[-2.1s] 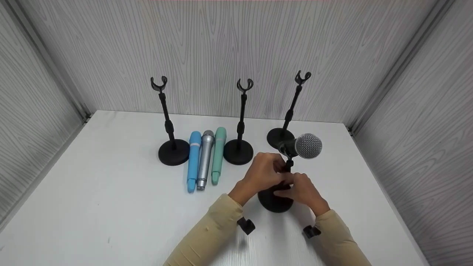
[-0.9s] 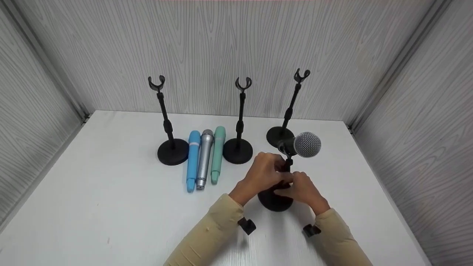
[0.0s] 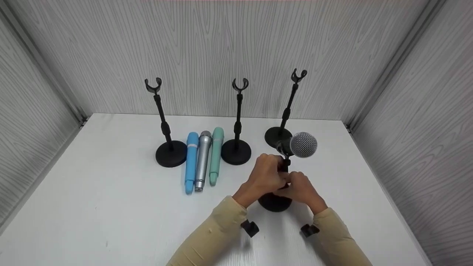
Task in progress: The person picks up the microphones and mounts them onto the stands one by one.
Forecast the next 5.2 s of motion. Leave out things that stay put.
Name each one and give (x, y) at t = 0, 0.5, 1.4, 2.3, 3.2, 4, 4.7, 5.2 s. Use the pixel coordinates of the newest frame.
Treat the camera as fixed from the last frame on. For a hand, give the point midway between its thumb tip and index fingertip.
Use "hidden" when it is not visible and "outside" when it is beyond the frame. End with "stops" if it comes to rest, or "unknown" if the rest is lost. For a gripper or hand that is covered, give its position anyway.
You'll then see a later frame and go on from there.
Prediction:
black stand with black microphone: (285, 166) (284, 167) (285, 167) (285, 168) (286, 168) (304, 163) (322, 157) (333, 154)
left hand: (279, 170) (279, 170) (284, 168) (265, 187) (264, 193) (281, 184) (297, 179) (304, 178)
right hand: (275, 186) (274, 187) (272, 185) (278, 192) (280, 194) (296, 185) (311, 181) (320, 179)

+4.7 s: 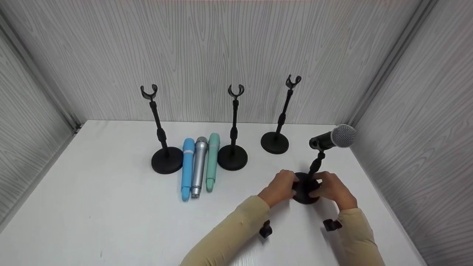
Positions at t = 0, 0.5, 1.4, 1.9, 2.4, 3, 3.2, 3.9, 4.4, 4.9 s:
black stand with black microphone: (318, 161) (329, 158) (332, 156) stops
black microphone stand with clip: (282, 119) (282, 119) (282, 119) (282, 119) (282, 119) (282, 119) (282, 119) (281, 119) (281, 124) (280, 129)
left hand: (293, 184) (300, 183) (304, 183) (306, 184) (298, 172) (268, 142) (264, 136) (266, 136) (265, 141) (264, 147)
right hand: (308, 185) (316, 183) (320, 181) (323, 182) (324, 189) (288, 160) (285, 146) (278, 139) (277, 143) (274, 148)

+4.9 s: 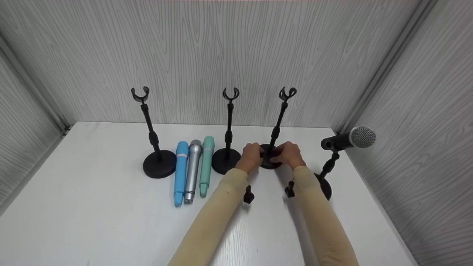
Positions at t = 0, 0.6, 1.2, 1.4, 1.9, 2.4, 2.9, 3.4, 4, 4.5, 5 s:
black microphone stand with clip: (276, 132) (275, 138) (273, 145) (273, 147) (272, 151) (271, 156) (270, 160) (269, 162) stops
left hand: (259, 151) (258, 157) (256, 165) (255, 166) (255, 170) (255, 177) (255, 180) (255, 184) stops
right hand: (270, 152) (269, 158) (268, 166) (267, 167) (266, 172) (265, 175) (263, 181) (262, 184) (263, 188) (264, 184) (260, 182)

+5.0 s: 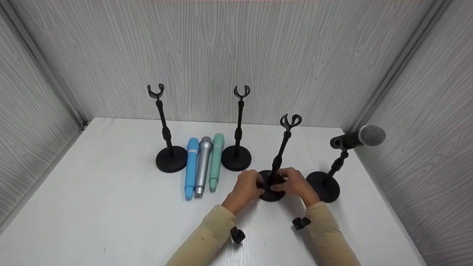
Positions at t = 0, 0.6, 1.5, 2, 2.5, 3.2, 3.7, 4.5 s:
left hand: (261, 183) (260, 183) (258, 182) (253, 174) (233, 153) (219, 150) stops

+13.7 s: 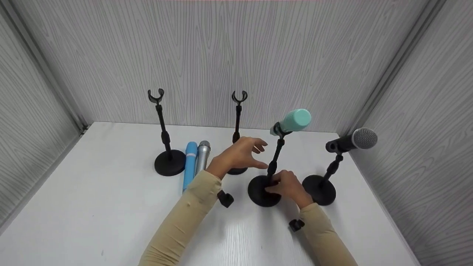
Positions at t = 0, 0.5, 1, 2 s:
left hand: (264, 153) (271, 160) (272, 163) (272, 164)

